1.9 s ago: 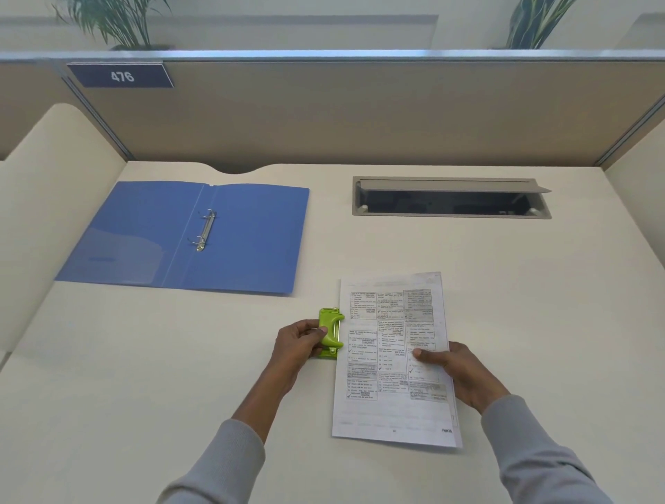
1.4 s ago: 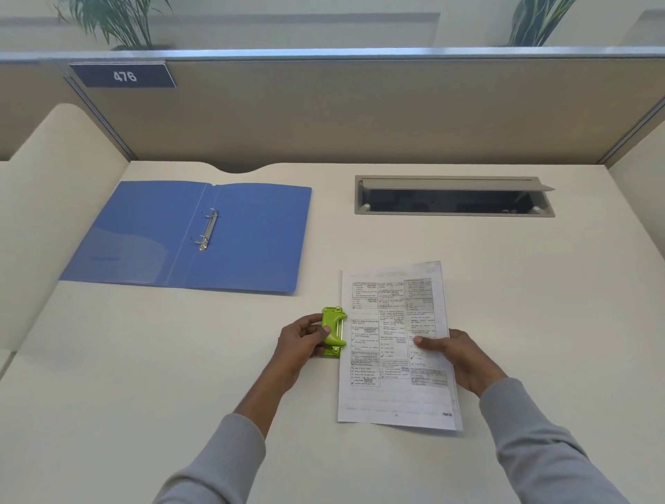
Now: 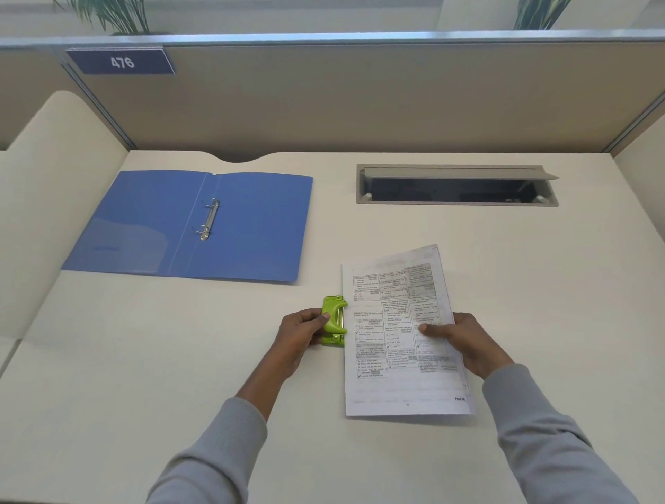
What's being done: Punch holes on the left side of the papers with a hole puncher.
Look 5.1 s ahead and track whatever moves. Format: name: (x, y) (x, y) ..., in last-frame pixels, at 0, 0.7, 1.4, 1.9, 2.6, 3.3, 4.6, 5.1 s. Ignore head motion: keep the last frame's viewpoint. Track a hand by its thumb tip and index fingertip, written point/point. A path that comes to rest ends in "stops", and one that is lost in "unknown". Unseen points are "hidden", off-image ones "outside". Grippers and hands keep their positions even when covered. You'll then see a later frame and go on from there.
stack of printed papers: (400, 331) (394, 327) (389, 331) stops
left hand: (328, 316)/(331, 316) (330, 317)/(332, 317) (331, 318)/(332, 318) (330, 318)/(331, 318) (368, 391)/(320, 360) (362, 395)/(332, 368) (326, 309)/(313, 307) (323, 304)/(329, 318)
right hand: (419, 331)/(420, 321) (414, 327)/(417, 317) (408, 316)/(411, 311) (435, 315)/(426, 316) (438, 314)/(433, 334) (437, 313)/(426, 327) (421, 325)/(419, 320) (419, 324)/(416, 320)

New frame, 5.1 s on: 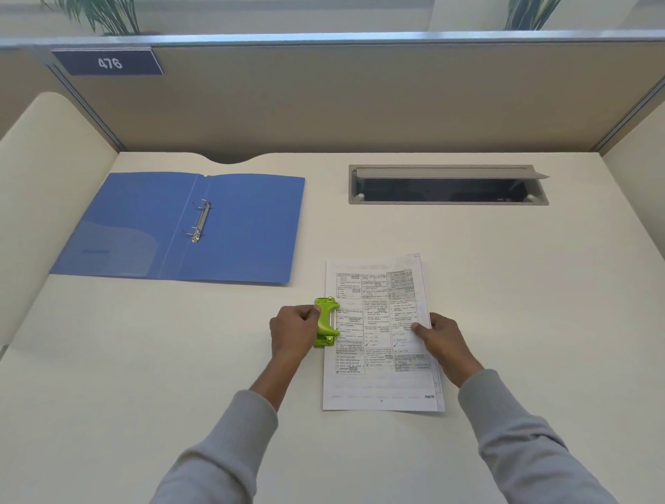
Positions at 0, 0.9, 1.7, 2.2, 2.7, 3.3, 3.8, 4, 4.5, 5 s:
left hand: (316, 306)/(321, 319) (319, 310)/(315, 308) (317, 312)/(320, 326) (324, 312)/(315, 307) (319, 314)/(317, 316) (320, 315)/(318, 315) (321, 315)/(315, 313) (321, 317)/(313, 310) (320, 319)/(313, 317) (320, 319)/(310, 322)

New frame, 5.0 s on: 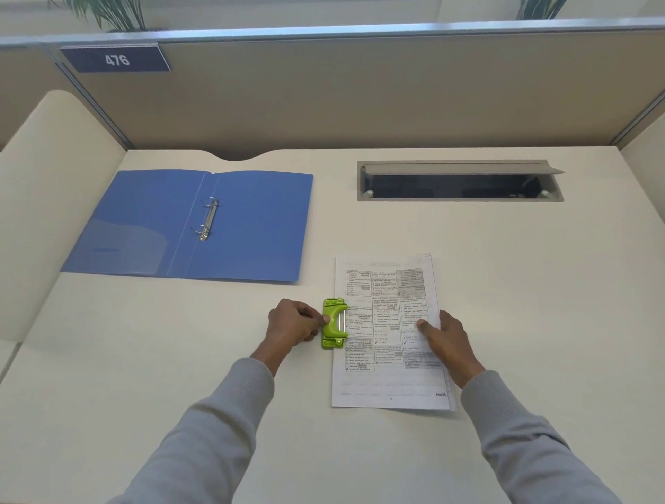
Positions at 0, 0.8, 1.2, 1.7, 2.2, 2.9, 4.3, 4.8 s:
green hole puncher: (334, 323) (334, 323) (335, 323) (335, 324) (336, 324) (336, 319) (344, 205) (346, 204)
stack of printed papers: (389, 329) (387, 329) (389, 329) (398, 328) (414, 332) stops
left hand: (329, 318)/(320, 321) (329, 315)/(327, 305) (337, 316)/(330, 314) (337, 315)/(329, 312) (339, 315)/(326, 313) (331, 312)/(324, 313) (337, 197)/(331, 195) (339, 194)/(334, 203)
right hand: (419, 319)/(419, 317) (420, 319)/(420, 317) (418, 320)/(417, 316) (428, 321)/(427, 316) (446, 326)/(444, 321) stops

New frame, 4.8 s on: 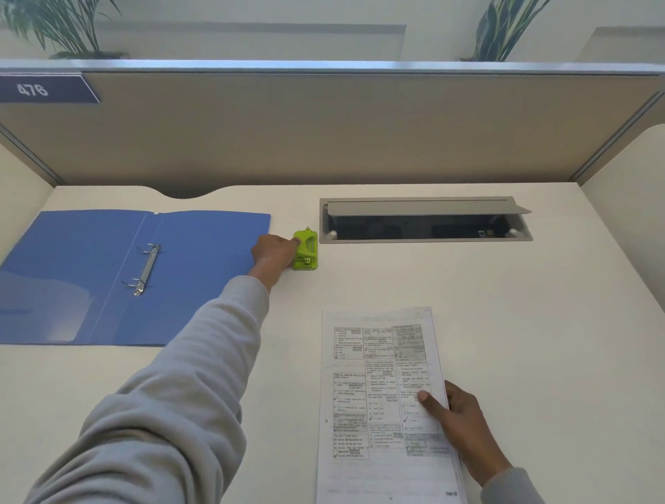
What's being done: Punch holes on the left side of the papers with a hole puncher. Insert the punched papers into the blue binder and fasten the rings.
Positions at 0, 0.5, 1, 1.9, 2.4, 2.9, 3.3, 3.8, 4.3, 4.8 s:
stack of printed papers: (384, 398) (385, 401) (386, 399) (457, 372) (470, 359) (477, 354) (477, 350) (480, 345) stops
left hand: (297, 238)/(292, 249) (302, 330)/(296, 327) (321, 402)/(313, 394) (396, 365)/(396, 367) (416, 350)/(417, 358) (424, 344)/(427, 354) (425, 341)/(426, 352) (410, 339)/(407, 353) (329, 343)/(330, 350) (187, 314)/(187, 311)
right hand: (418, 392)/(416, 383) (419, 393)/(417, 383) (419, 392)/(418, 383) (495, 372)/(493, 363) (510, 352)/(514, 356) (536, 354)/(535, 347) (535, 355)/(533, 347) (526, 348)/(532, 342) (390, 353)/(389, 347) (286, 338)/(289, 335)

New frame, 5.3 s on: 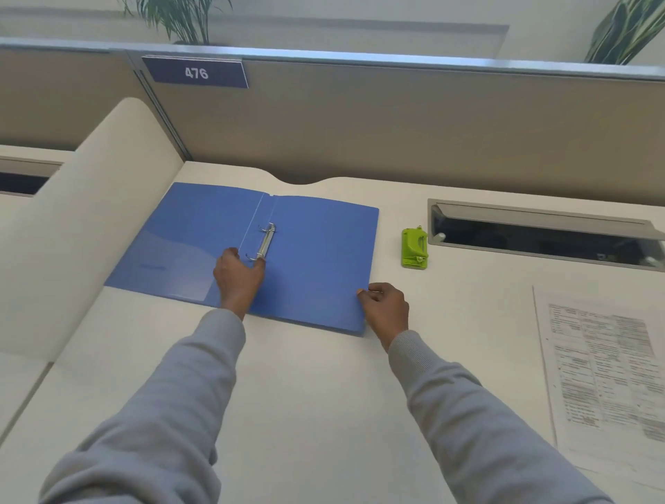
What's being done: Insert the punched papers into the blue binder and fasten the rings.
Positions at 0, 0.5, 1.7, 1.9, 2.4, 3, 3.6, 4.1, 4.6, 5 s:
blue ring binder: (256, 249) (257, 248) (262, 264) (262, 264) (269, 270) (343, 314) (395, 391) stops
left hand: (263, 258)/(239, 255) (270, 253)/(256, 252) (172, 285)/(151, 317) (167, 299)/(145, 309) (188, 314)/(174, 310) (244, 378)/(231, 362) (290, 462)/(289, 449) (261, 452)/(261, 442) (236, 357)/(220, 355) (353, 343)/(340, 332)
right hand: (358, 290)/(364, 289) (353, 290)/(354, 288) (361, 302)/(362, 292) (359, 302)/(368, 282) (374, 295)/(383, 268) (491, 362)/(494, 325) (566, 467)/(567, 422) (553, 466)/(557, 430) (576, 434)/(580, 423) (540, 398)/(557, 387)

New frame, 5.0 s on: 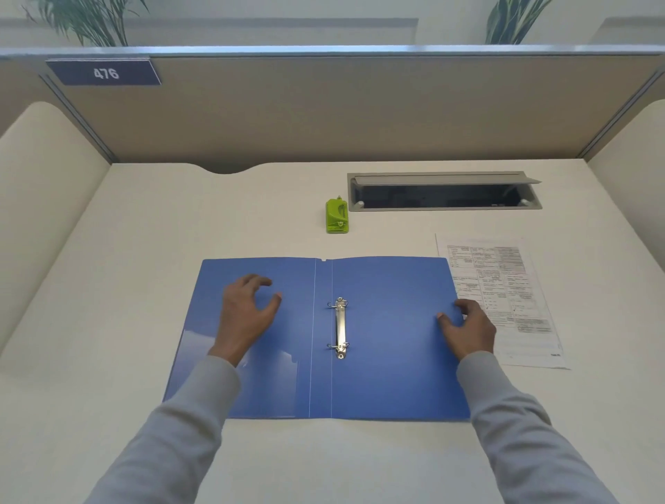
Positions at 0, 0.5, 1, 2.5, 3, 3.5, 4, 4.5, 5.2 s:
stack of printed papers: (496, 297) (496, 297) (496, 297) (496, 297) (492, 294) (493, 292) (494, 292) (501, 291) (538, 272)
left hand: (280, 295)/(271, 291) (341, 314)/(339, 299) (335, 311)/(337, 303) (462, 322)/(458, 297) (467, 322)/(455, 303) (466, 323)/(457, 301) (467, 324)/(457, 301) (468, 324)/(459, 300) (456, 303)/(442, 295)
right hand: (439, 316)/(454, 306) (438, 317)/(451, 306) (438, 316)/(450, 306) (520, 302)/(548, 301) (518, 299)/(548, 307) (515, 293)/(541, 298) (514, 294)/(534, 298) (533, 295)/(535, 288) (581, 281)/(580, 273)

